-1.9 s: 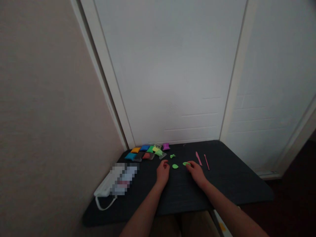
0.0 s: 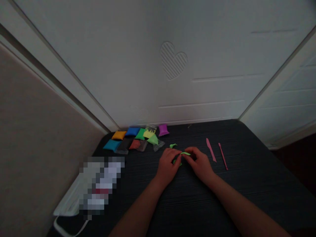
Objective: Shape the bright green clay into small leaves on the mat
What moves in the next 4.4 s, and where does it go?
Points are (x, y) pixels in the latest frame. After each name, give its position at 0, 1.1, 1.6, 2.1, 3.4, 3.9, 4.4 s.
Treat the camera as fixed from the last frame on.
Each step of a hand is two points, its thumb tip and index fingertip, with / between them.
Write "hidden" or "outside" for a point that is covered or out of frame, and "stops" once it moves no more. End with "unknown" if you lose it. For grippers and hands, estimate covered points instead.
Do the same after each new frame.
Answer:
left hand: (180, 157)/(183, 154) (180, 156)/(182, 153) (181, 157)/(182, 153) (181, 157)/(181, 152) (183, 157)/(182, 147) stops

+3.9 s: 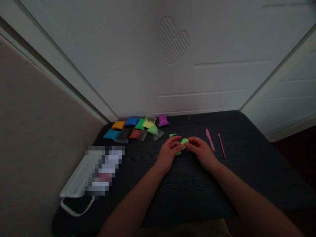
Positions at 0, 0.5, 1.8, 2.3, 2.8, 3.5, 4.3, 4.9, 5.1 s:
right hand: (186, 144)/(185, 142) (184, 148)/(184, 146) (185, 146)/(185, 145) (187, 143)/(185, 147) (186, 145)/(186, 146) (188, 143)/(186, 145) (190, 141)/(188, 144) (192, 139)/(188, 143) (189, 143)/(187, 142)

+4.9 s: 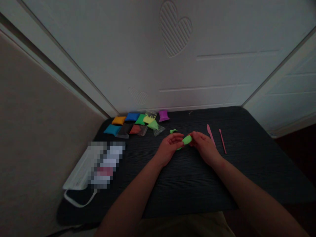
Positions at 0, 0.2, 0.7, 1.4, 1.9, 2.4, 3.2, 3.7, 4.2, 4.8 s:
left hand: (183, 144)/(183, 136) (183, 143)/(182, 136) (183, 142)/(185, 139) (182, 139)/(180, 137) (184, 141)/(182, 137) (183, 141)/(182, 139) (182, 139)/(181, 139) (184, 142)/(184, 143) (183, 142)/(184, 141) (183, 140)/(183, 137)
right hand: (193, 134)/(189, 138) (189, 138)/(188, 138) (193, 134)/(187, 138) (186, 142)/(186, 137) (187, 140)/(185, 138) (187, 139)/(185, 139) (188, 139)/(186, 135) (187, 141)/(185, 141) (187, 142)/(185, 143) (186, 140)/(185, 142)

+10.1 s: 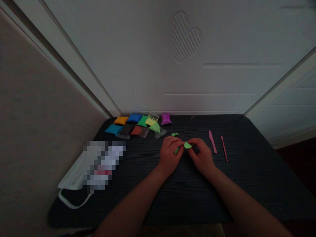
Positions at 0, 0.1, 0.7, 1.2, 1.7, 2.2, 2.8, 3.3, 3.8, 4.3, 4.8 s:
bright green clay leaf: (187, 145) (187, 145) (188, 142) (190, 141) (190, 141) (191, 140) (190, 141) (190, 141) (190, 141) (189, 140) (185, 138)
small green clay scrap: (174, 134) (174, 134) (174, 134) (174, 134) hidden hidden (155, 91) (177, 134) (175, 132) stops
left hand: (183, 146)/(185, 144) (183, 147)/(185, 144) (180, 145)/(183, 141) (172, 141)/(176, 135) (171, 140)/(181, 131) (173, 137)/(176, 136) (158, 94)/(156, 89) (177, 136)/(180, 132) (160, 137)/(166, 132) (175, 137)/(175, 131) (184, 138)/(184, 137)
right hand: (190, 148)/(188, 144) (190, 148)/(188, 145) (190, 143)/(189, 142) (191, 141)/(190, 141) (193, 141)/(191, 141) (192, 140)/(191, 140) (192, 141)/(190, 140) (192, 141)/(191, 140) (192, 140)/(190, 141) (193, 141)/(192, 138) (190, 142)/(188, 138)

